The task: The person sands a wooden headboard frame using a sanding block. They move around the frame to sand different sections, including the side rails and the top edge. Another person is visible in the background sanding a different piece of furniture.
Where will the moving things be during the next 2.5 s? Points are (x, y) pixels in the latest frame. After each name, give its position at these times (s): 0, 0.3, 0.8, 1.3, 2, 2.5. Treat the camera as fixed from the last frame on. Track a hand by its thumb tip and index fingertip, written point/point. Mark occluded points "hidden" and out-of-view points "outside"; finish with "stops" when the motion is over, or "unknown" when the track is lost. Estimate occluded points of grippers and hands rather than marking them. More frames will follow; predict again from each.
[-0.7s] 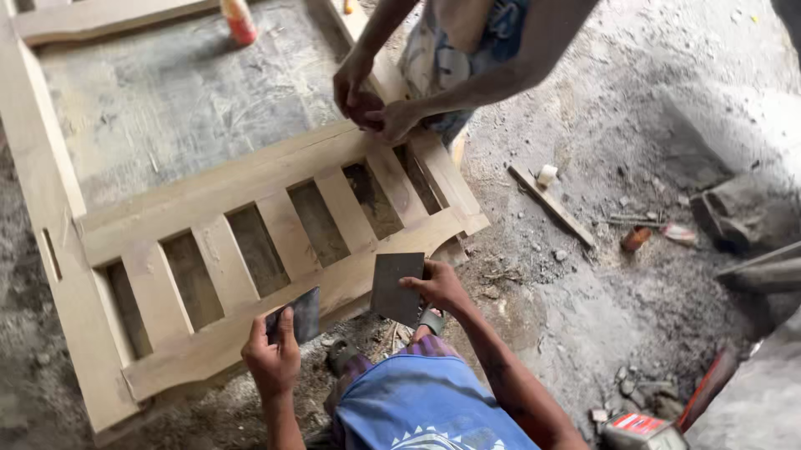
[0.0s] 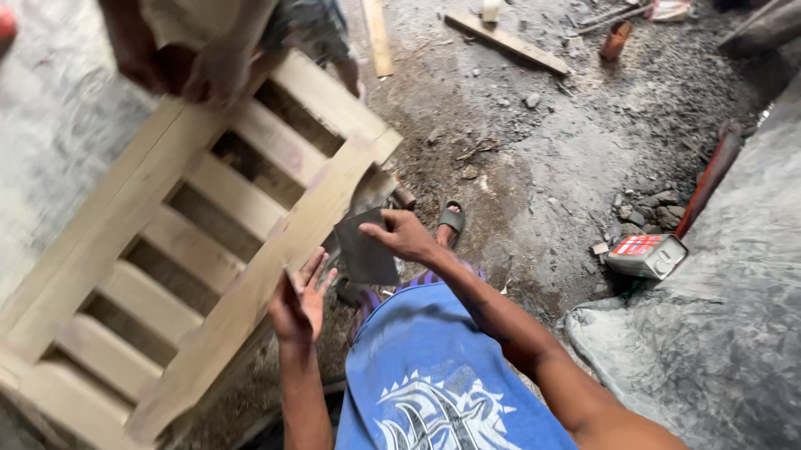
mottled gray metal scraper blade: (295, 295) (363, 214) (452, 42) outside outside outside
dark gray metal scraper blade: (365, 251) (470, 170) outside outside outside outside
left hand: (281, 273)/(301, 272) (390, 193)/(390, 205) (461, 3)/(477, 34) outside outside outside
right hand: (364, 228)/(367, 232) (482, 151)/(476, 161) (578, 10)/outside outside outside outside

